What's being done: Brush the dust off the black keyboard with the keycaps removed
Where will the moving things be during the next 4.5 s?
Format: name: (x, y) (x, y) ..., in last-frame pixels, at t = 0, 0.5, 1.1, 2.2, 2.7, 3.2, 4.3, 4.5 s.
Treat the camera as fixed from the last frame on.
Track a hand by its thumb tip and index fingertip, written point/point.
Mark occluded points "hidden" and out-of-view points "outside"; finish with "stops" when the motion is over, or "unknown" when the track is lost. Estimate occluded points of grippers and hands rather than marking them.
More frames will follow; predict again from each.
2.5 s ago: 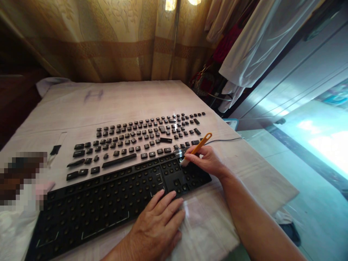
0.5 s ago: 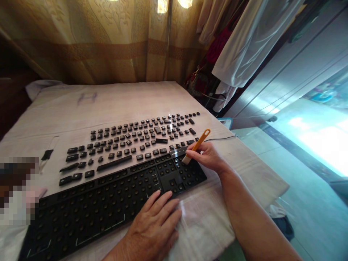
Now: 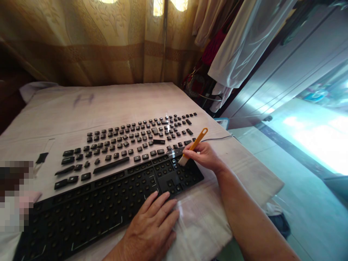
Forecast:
small yellow-handled brush: (194, 146) (202, 143) (197, 145) (186, 153) (207, 148) (197, 156) (197, 157) (195, 158)
left hand: (172, 227)/(179, 213) (174, 228)/(179, 213) (173, 229)/(180, 213) (159, 244)/(164, 228) (156, 238)/(164, 227) (154, 235)/(163, 222) stops
right hand: (183, 151)/(184, 154) (191, 146)/(193, 149) (187, 150)/(188, 153) (177, 148)/(181, 153) (201, 141)/(197, 147) (185, 158)/(185, 157) (187, 160)/(185, 162) (185, 163)/(184, 164)

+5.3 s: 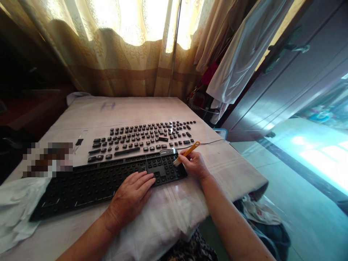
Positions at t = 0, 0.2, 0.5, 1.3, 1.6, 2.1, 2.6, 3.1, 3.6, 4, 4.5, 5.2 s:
right hand: (179, 156)/(178, 157) (178, 156)/(177, 157) (180, 153)/(180, 155) (179, 153)/(179, 155) (179, 155)/(179, 157) (177, 155)/(178, 157) (175, 159)/(174, 160) (175, 158)/(176, 159) (175, 157)/(175, 158) (172, 160)/(170, 160) (172, 159)/(171, 160) (177, 152)/(175, 156)

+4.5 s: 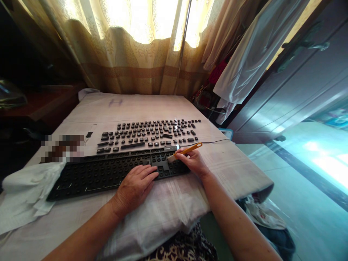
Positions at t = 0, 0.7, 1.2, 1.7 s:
small yellow-handled brush: (185, 152) (188, 148) (204, 153) (196, 155)
right hand: (176, 155)/(174, 155) (181, 147)/(178, 152) (195, 150)/(195, 153) (187, 154)/(188, 157)

